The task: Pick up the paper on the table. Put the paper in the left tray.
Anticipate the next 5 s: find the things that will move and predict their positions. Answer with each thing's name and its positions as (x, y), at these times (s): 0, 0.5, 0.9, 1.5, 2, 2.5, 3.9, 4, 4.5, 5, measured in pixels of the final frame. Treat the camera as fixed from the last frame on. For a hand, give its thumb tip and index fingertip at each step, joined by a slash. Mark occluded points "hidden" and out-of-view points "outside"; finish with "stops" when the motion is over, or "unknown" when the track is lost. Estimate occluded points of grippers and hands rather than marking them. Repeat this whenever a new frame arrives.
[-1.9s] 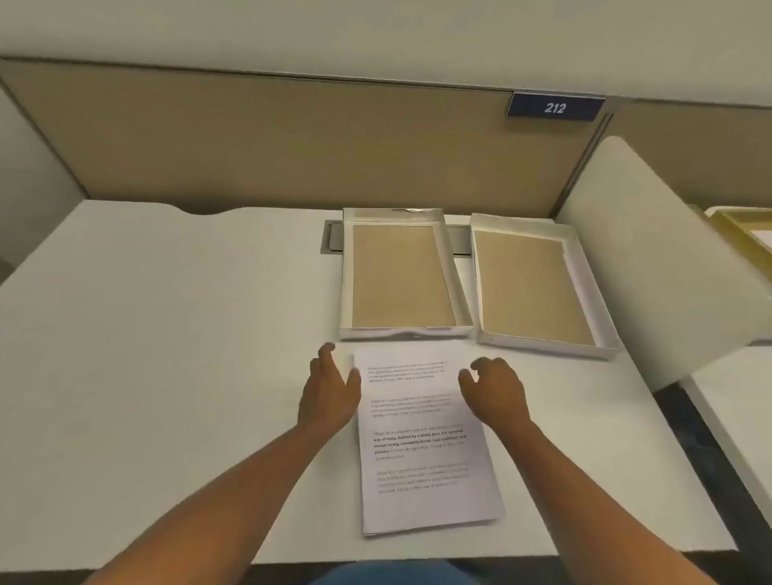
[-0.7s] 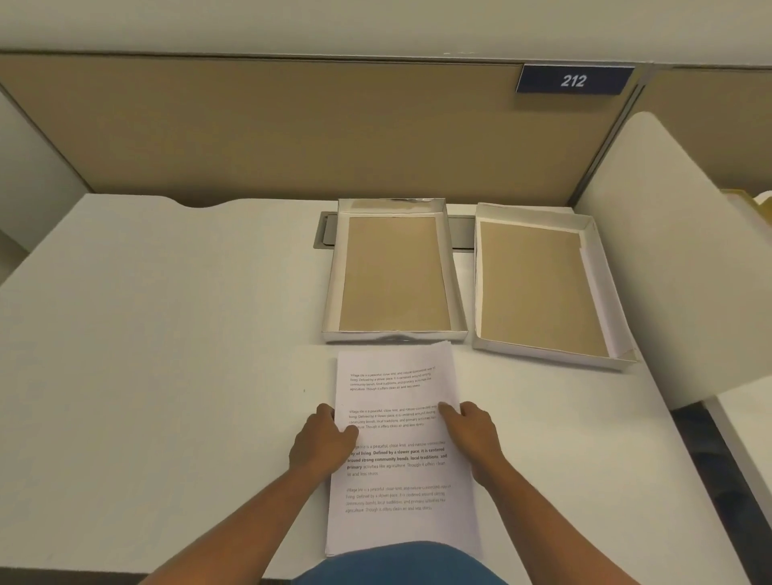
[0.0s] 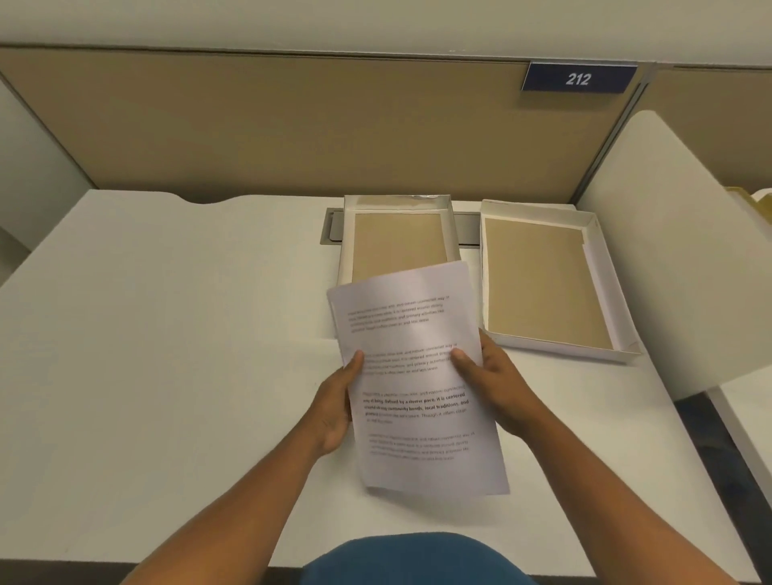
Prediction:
stack of printed paper: (416, 380) (422, 346) (428, 349) (429, 327) (407, 241) (406, 258) stops
left hand: (363, 356)/(380, 359) (379, 337)/(370, 323) (386, 370)/(371, 346) (382, 363)/(382, 351) (376, 284)/(373, 275) (380, 282)/(374, 282) (372, 318)/(356, 309) (373, 318)/(356, 308) (359, 319)/(354, 309) (375, 261)/(357, 252)
right hand: (451, 353)/(446, 331) (465, 348)/(465, 331) (458, 375)/(459, 361) (453, 379)/(452, 366) (443, 290)/(445, 282) (435, 282)/(444, 286) (446, 315)/(455, 300) (446, 314)/(454, 302) (438, 317)/(452, 298) (434, 265)/(454, 259)

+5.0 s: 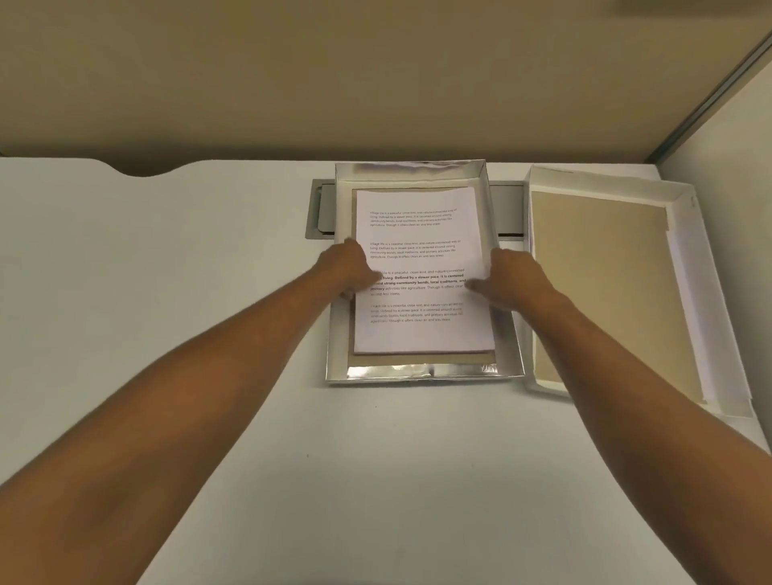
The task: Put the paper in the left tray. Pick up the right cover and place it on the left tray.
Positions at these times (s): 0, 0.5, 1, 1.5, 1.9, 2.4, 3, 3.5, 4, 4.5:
white cardboard box lid: (624, 287) (624, 287) (624, 287) (624, 287) (624, 287) (624, 287) (638, 288) (574, 154) (443, 181) (418, 246)
left hand: (382, 277)/(356, 259) (361, 210)/(354, 180) (364, 215)/(362, 169) (362, 221)/(368, 186) (363, 218)/(368, 190) (372, 234)/(356, 192) (403, 271)/(386, 228) (411, 267)/(397, 244) (320, 272)/(352, 292) (318, 294)/(320, 318)
right hand: (466, 283)/(493, 270) (481, 201)/(481, 203) (468, 204)/(469, 174) (472, 204)/(465, 190) (472, 204)/(466, 193) (522, 248)/(530, 234) (582, 329)/(580, 343) (751, 218)/(702, 210) (611, 236)/(577, 248) (514, 302)/(526, 291)

